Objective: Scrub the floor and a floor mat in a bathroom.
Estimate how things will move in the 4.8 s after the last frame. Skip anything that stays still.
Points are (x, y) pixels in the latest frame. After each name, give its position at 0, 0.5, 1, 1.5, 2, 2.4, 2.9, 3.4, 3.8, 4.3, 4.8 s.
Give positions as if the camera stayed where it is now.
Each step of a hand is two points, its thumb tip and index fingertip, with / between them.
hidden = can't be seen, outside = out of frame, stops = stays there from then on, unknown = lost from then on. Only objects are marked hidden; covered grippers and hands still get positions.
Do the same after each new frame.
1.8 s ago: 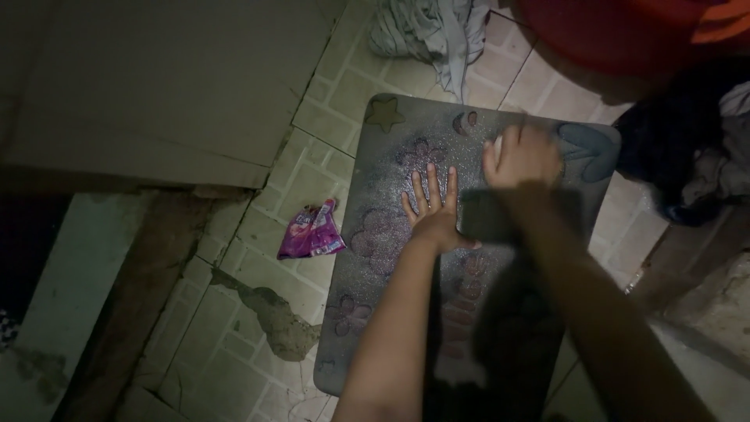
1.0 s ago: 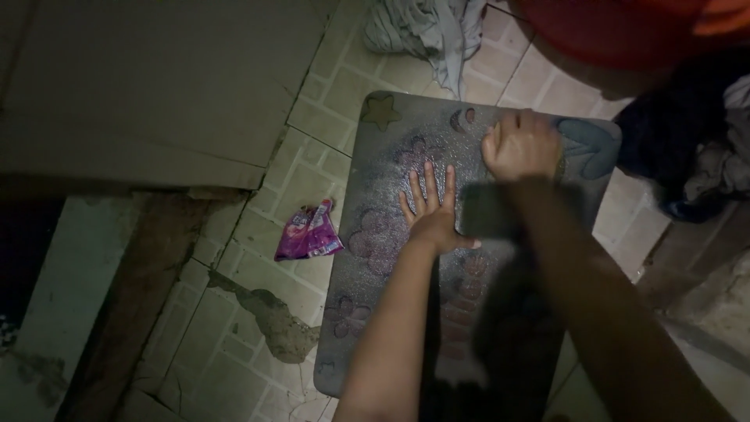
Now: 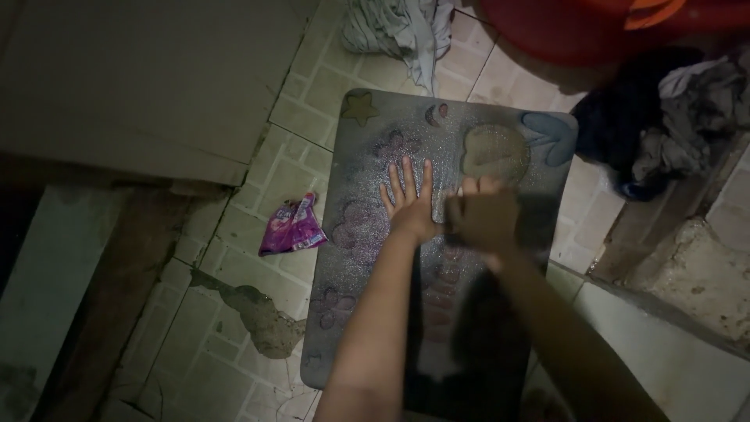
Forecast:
tan scrub brush: (478, 206) (483, 146) (487, 87) (476, 136) (464, 188) (464, 119) (450, 113) (464, 196) (452, 189) (464, 83) (461, 131)
left hand: (454, 233)/(426, 160) (459, 230)/(427, 160) (460, 226)/(424, 158) (455, 229)/(424, 161) (456, 235)/(417, 165) (449, 237)/(413, 163) (446, 236)/(409, 164) (442, 232)/(404, 172) (449, 247)/(407, 176) stops
right hand: (452, 196)/(468, 191) (462, 144)/(474, 133) (467, 83)/(483, 84) (454, 162)/(475, 150) (435, 187)/(448, 181) (439, 116)/(448, 102) (428, 123)/(452, 85) (463, 219)/(467, 197) (449, 215)/(443, 192) (452, 98)/(459, 85) (451, 148)/(451, 125)

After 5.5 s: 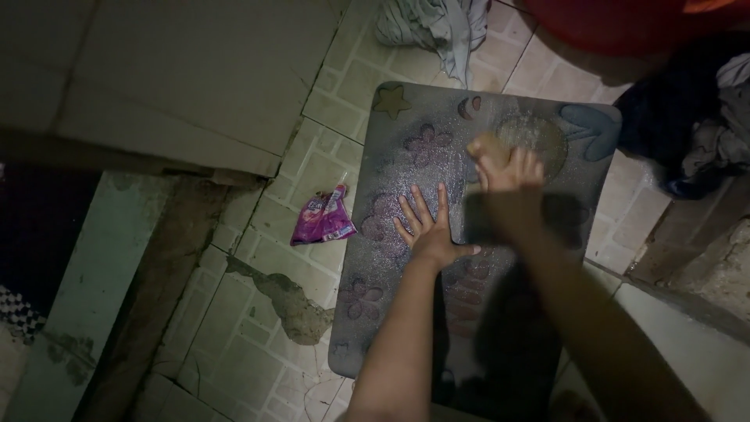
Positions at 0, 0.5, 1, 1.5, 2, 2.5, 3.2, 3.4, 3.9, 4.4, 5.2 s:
tan scrub brush: (490, 152) (496, 104) (481, 193) (475, 163) (489, 108) (487, 199) (496, 183) (504, 152) (524, 121) (509, 227) (537, 122)
left hand: (479, 254)/(438, 183) (477, 253)/(435, 184) (476, 256)/(435, 184) (475, 256)/(435, 184) (474, 255)/(434, 183) (469, 255)/(430, 184) (470, 228)/(428, 183) (468, 223)/(427, 180) (473, 220)/(429, 178) (465, 218)/(464, 179) (471, 246)/(471, 192)
right hand: (478, 173)/(481, 159) (480, 120)/(484, 103) (478, 215)/(475, 193) (465, 187)/(463, 167) (474, 127)/(477, 108) (473, 219)/(473, 200) (481, 198)/(484, 180) (487, 167)/(490, 144) (503, 137)/(514, 113) (492, 244)/(491, 222) (518, 140)/(522, 119)

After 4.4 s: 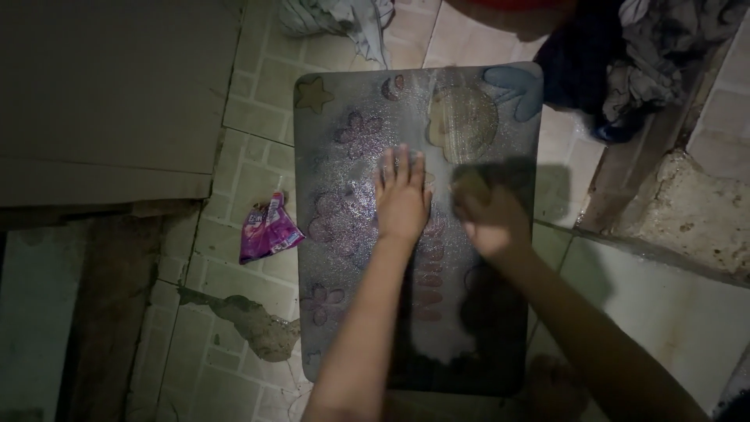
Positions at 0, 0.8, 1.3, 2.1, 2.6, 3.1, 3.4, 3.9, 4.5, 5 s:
tan scrub brush: (472, 190) (478, 76) (470, 179) (457, 97) (457, 80) (455, 157) (447, 114) (441, 59) (467, 176) (469, 106)
left hand: (430, 190)/(419, 151) (440, 217)/(429, 163) (442, 216)/(430, 161) (444, 212)/(432, 157) (442, 212)/(431, 158) (441, 210)/(431, 158) (439, 205)/(431, 155) (444, 210)/(430, 153) (436, 201)/(430, 154) (436, 200)/(430, 149)
right hand: (459, 210)/(455, 189) (464, 99)/(463, 77) (461, 191)/(471, 180) (443, 116)/(440, 92) (444, 110)/(446, 84) (444, 180)/(439, 158) (433, 136)/(428, 111) (428, 84)/(427, 58) (454, 196)/(455, 178) (453, 123)/(459, 102)

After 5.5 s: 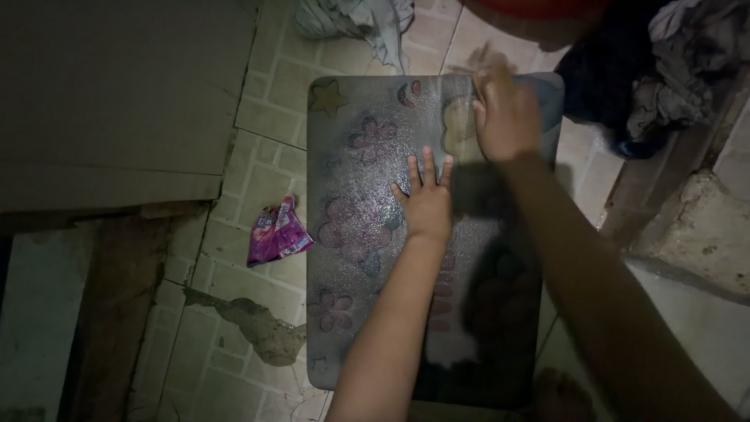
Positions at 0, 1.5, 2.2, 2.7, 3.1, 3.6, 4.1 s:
tan scrub brush: (495, 75) (511, 106) (478, 148) (476, 75) (482, 154) (467, 131) (459, 88)
left hand: (461, 217)/(450, 156) (478, 219)/(453, 148) (480, 219)/(443, 150) (477, 223)/(438, 159) (472, 228)/(431, 163) (473, 229)/(427, 165) (466, 231)/(418, 168)
right hand: (478, 106)/(482, 75) (490, 126)/(495, 95) (468, 175)/(461, 154) (460, 98)/(465, 71) (470, 178)/(465, 156) (453, 156)/(446, 134) (442, 112)/(436, 91)

